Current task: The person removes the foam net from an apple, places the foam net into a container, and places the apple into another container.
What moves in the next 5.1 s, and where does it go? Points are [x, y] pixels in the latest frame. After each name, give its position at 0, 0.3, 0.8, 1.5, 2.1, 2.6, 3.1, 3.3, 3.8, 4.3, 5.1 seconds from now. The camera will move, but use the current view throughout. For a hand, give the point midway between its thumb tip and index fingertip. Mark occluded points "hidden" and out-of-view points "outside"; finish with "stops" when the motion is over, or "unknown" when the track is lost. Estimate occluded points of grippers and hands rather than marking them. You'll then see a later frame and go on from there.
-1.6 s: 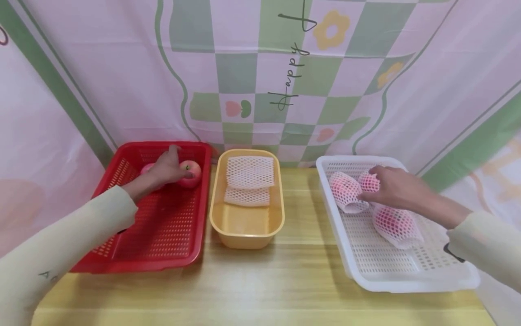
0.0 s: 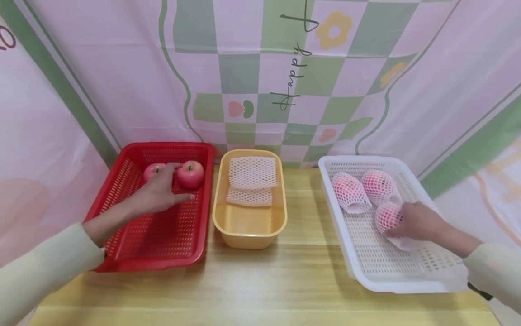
red apple: [392, 220] [390, 218] [387, 217] [382, 208] [374, 203] [346, 219] [325, 246] [318, 257] [300, 275] [287, 287] [279, 289]
white foam net: [394, 224] [392, 222] [388, 220] [382, 210] [373, 203] [344, 219] [323, 246] [316, 257] [298, 275] [285, 287] [277, 289]
left hand: [198, 180] [199, 183] [199, 188] [203, 197] [216, 209] [228, 224] [241, 249] [246, 258] [257, 266] [268, 272] [270, 278]
right hand: [404, 231] [402, 227] [396, 224] [391, 217] [378, 204] [351, 218] [330, 245] [325, 256] [308, 274] [295, 285] [287, 287]

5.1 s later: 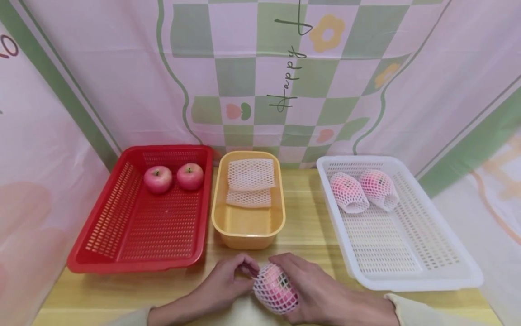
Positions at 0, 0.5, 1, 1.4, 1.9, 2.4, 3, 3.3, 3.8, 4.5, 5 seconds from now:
red apple: [278, 289] [277, 289] [273, 289] [268, 289] [264, 287] [259, 283] [247, 281] [243, 285] [226, 276] [192, 231] [171, 199]
white foam net: [276, 289] [275, 288] [273, 292] [269, 294] [268, 294] [268, 288] [273, 282] [284, 271] [289, 224] [265, 190] [247, 192]
left hand: [269, 278] [275, 278] [276, 286] [275, 290] [274, 290] [269, 283] [265, 280] [260, 284] [243, 273] [207, 224] [186, 189]
right hand: [286, 287] [284, 287] [276, 290] [276, 287] [273, 287] [278, 281] [296, 277] [306, 264] [310, 222] [284, 184] [269, 187]

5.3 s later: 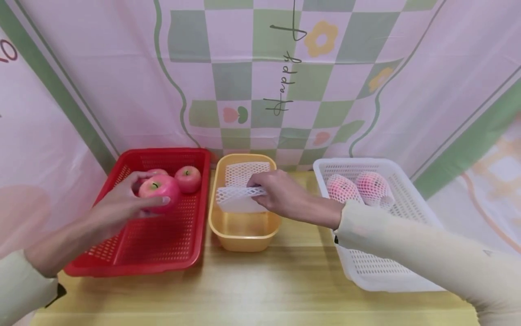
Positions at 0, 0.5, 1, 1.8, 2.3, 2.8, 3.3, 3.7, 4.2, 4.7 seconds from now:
red apple: [160, 194] [154, 192] [153, 196] [152, 203] [152, 204] [151, 205] stops
white foam net: [240, 199] [236, 209] [245, 221] stops
left hand: [176, 187] [171, 182] [166, 188] [168, 199] [161, 200] unknown
right hand: [262, 194] [257, 204] [259, 196] [310, 179] [340, 170] [361, 177] [360, 190] [356, 196] [353, 200] [350, 195]

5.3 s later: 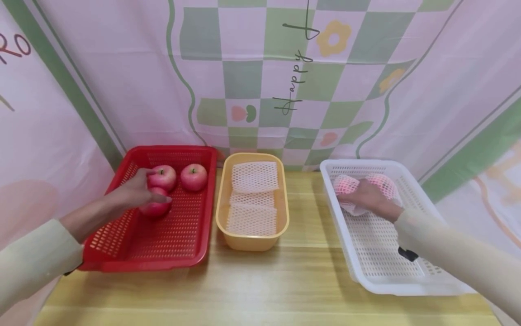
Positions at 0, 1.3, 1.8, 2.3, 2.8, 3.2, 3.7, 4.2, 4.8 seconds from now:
red apple: [348, 191] [352, 184] [340, 206] [325, 234] [316, 259] [306, 272] [297, 280] [289, 282] [284, 284]
white foam net: [350, 195] [350, 184] [338, 206] [322, 234] [313, 259] [303, 272] [295, 280] [287, 282] [282, 284]
left hand: [172, 184] [202, 195] [217, 212] [232, 233] [242, 264] [249, 273] [265, 274] [278, 275] [283, 282]
right hand: [356, 199] [359, 187] [345, 208] [331, 236] [322, 261] [314, 274] [305, 282] [297, 284] [291, 286]

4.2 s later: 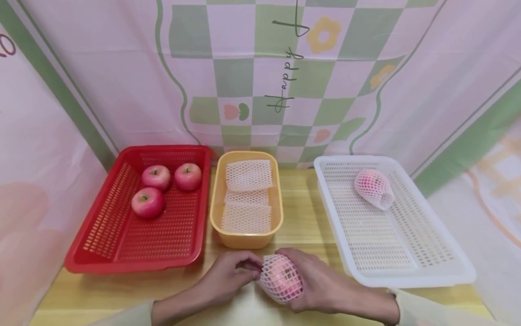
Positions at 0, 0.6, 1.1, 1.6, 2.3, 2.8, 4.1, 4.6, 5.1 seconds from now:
red apple: [283, 278] [278, 281] [272, 281] [268, 278] [260, 272] [255, 270] [240, 280] [225, 268] [197, 237]
white foam net: [281, 278] [277, 281] [272, 283] [272, 282] [268, 273] [269, 270] [285, 242] [276, 213] [257, 192]
left hand: [273, 272] [278, 279] [283, 285] [276, 280] [270, 272] [270, 271] [261, 282] [247, 270] [218, 237]
right hand: [291, 280] [286, 282] [281, 276] [281, 273] [285, 270] [296, 264] [315, 237] [306, 208] [287, 186]

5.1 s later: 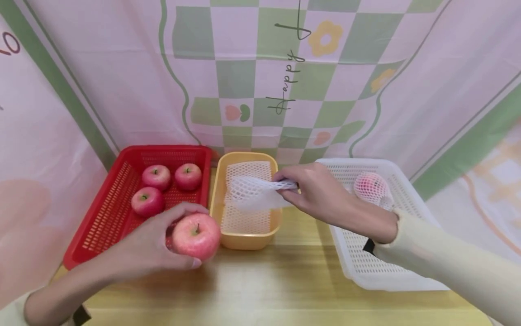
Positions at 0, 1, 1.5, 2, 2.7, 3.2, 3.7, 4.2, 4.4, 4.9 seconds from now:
red apple: [196, 236] [178, 189] [181, 188] [181, 193] [184, 200] [185, 200] [183, 202] stops
white foam net: [257, 193] [244, 207] [245, 214] [248, 214] [246, 219] [244, 221] [248, 223] stops
left hand: [217, 237] [196, 187] [197, 184] [196, 189] [199, 198] [199, 196] [199, 195] [199, 191] [200, 188] [197, 180]
right hand: [287, 187] [268, 201] [264, 205] [271, 201] [267, 226] [269, 232] [264, 214] [284, 190] [299, 182] [348, 171]

